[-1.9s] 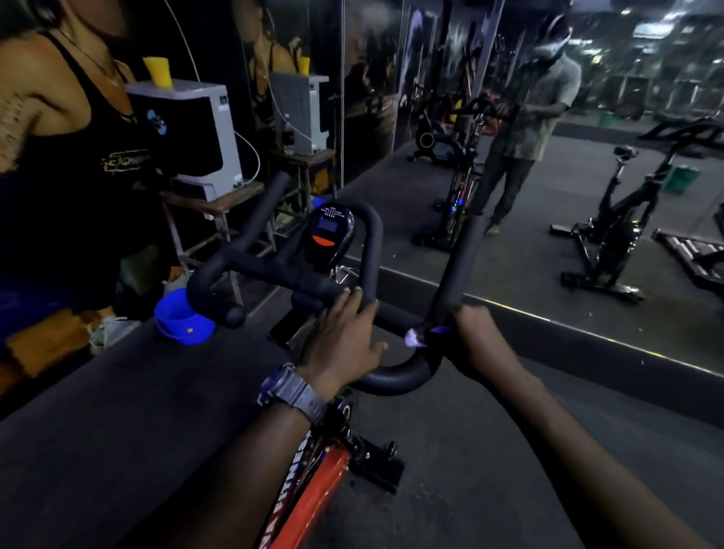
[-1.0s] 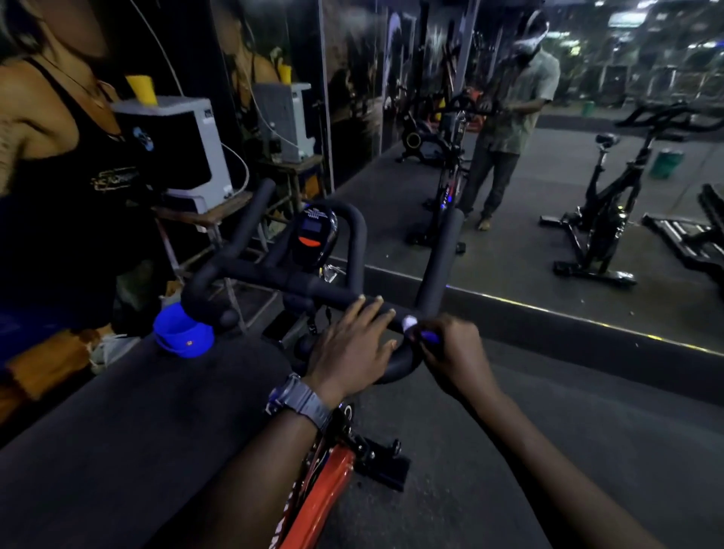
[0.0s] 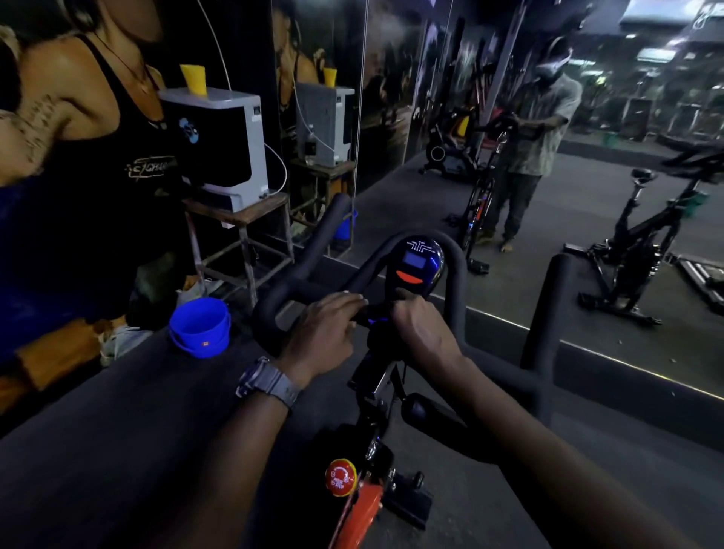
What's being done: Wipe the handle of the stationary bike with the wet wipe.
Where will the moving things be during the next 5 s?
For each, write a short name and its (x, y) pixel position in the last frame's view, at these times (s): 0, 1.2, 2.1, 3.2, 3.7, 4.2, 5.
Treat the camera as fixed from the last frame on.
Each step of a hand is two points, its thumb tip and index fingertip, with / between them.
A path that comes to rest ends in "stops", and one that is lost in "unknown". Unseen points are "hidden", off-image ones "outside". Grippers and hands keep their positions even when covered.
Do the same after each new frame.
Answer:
white wet wipe: (377, 320) hidden (289, 278) (296, 256) (323, 209) (324, 233) (336, 242)
left hand: (344, 325)/(362, 301) (316, 307)/(321, 285) (277, 291)/(277, 265) (291, 278)/(297, 274) (298, 259)/(306, 251) (305, 250)/(313, 233) (306, 249)/(314, 235)
right hand: (381, 336)/(383, 324) (348, 309)/(348, 307) (295, 273)/(304, 266) (308, 243)/(316, 241) (332, 209)/(335, 206) (321, 250)/(321, 243) (328, 258)/(323, 262)

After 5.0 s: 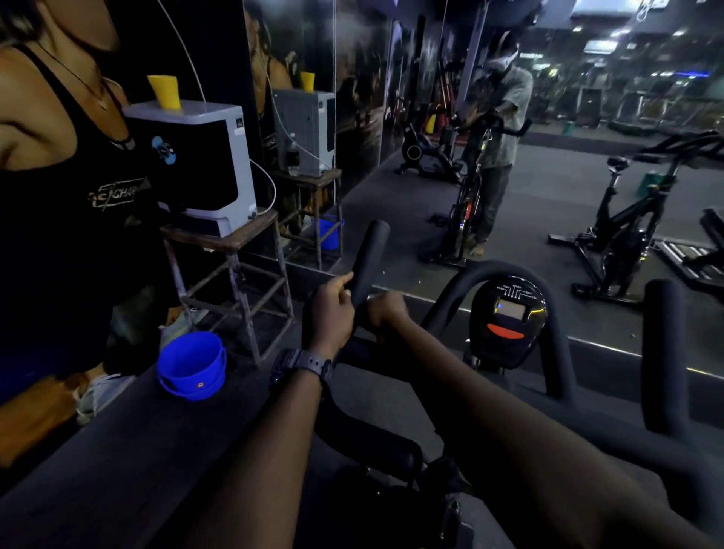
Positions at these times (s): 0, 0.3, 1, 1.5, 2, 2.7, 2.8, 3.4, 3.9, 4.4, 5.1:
white wet wipe: (378, 280) (381, 282) (387, 255) (391, 235) (373, 217) (332, 321) (332, 325) (312, 391) (338, 373) (368, 400) (322, 399)
left hand: (344, 292)/(350, 273) (348, 289)/(350, 273) (348, 288)/(349, 271) (349, 288)/(350, 272) (348, 292)/(351, 283) (308, 369)/(309, 359) (307, 376)/(308, 362) (303, 419)/(286, 405) (298, 415)/(305, 390) (302, 407)/(309, 389) (302, 445)/(314, 403)
right hand: (370, 300)/(363, 304) (383, 274)/(371, 270) (384, 279)/(370, 277) (394, 237)/(378, 241) (368, 242)/(363, 241) (331, 323)/(328, 311) (335, 319)/(334, 306) (319, 394)/(312, 376) (348, 376)/(339, 361) (367, 405)/(354, 404) (321, 424)/(325, 405)

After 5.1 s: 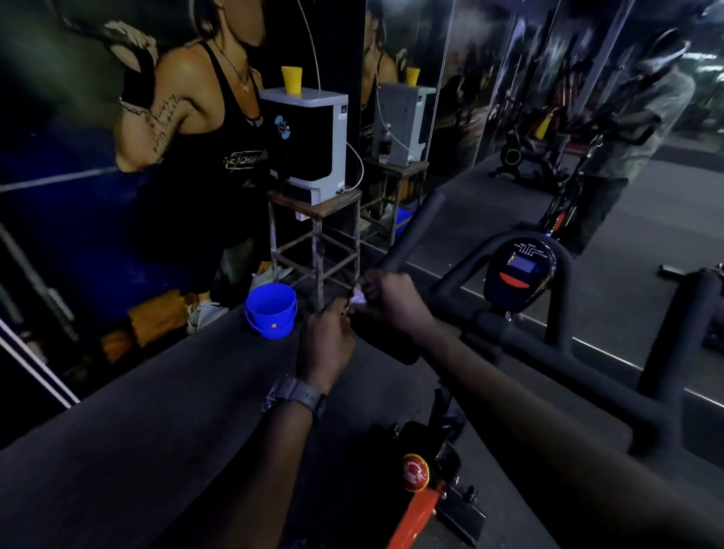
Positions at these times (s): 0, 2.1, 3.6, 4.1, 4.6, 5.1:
white wet wipe: (358, 298) (411, 355) (381, 291) (384, 273) (356, 290) (388, 327)
left hand: (338, 326)/(352, 303) (365, 321)/(372, 314) (360, 299)/(364, 271) (361, 297)/(371, 271) (347, 314)/(345, 297) (369, 349)/(382, 320)
right hand: (353, 314)/(359, 302) (425, 334)/(424, 346) (398, 281)/(398, 273) (400, 264)/(404, 257) (360, 290)/(354, 288) (397, 328)/(397, 329)

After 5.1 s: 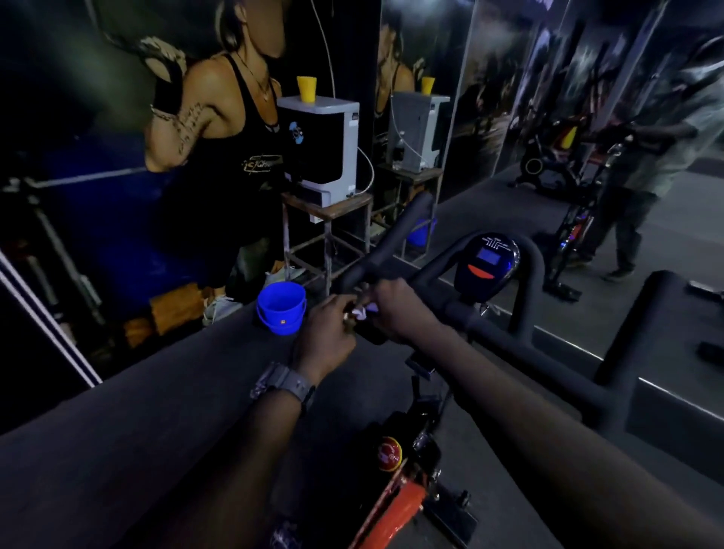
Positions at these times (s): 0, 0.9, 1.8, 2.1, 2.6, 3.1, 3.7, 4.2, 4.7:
white wet wipe: (363, 310) (216, 340) hidden hidden hidden outside outside outside outside
left hand: (344, 330)/(358, 304) (217, 372)/(196, 372) unknown
right hand: (371, 311)/(372, 313) (179, 354)/(226, 334) unknown

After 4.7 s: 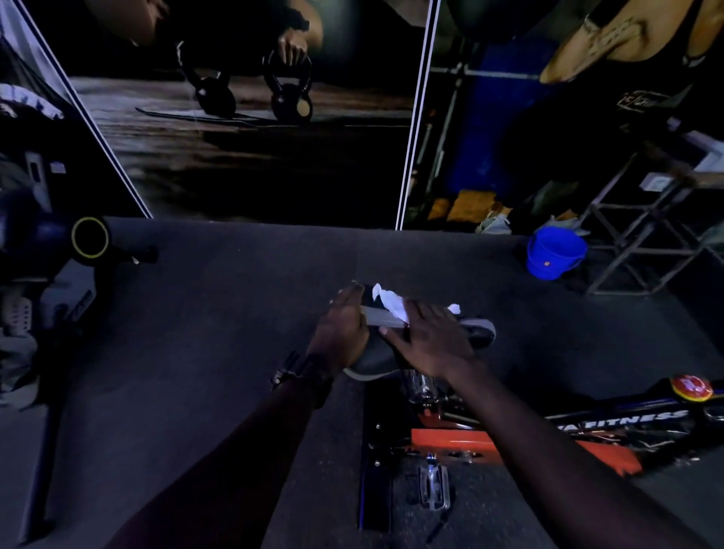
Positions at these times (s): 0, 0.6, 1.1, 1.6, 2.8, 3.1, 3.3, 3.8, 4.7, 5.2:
white wet wipe: (396, 303) (481, 317) (490, 322) (501, 326) (368, 327) (390, 320) (357, 332) (328, 332) (383, 318) (373, 315)
left hand: (358, 315)/(360, 289) (442, 316)/(454, 309) unknown
right hand: (382, 324)/(407, 296) (472, 341)/(487, 323) unknown

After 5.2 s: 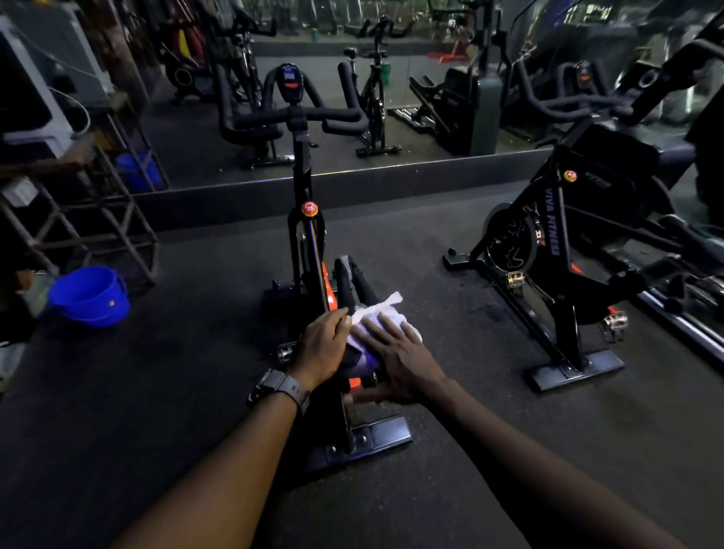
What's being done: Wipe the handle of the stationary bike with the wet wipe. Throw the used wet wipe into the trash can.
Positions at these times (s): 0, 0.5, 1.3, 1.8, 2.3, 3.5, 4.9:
white wet wipe: (382, 319) (377, 328) outside hidden hidden hidden hidden
left hand: (347, 318)/(347, 316) (352, 315)/(353, 321) outside unknown
right hand: (345, 398)/(351, 326) (352, 379)/(345, 350) outside unknown

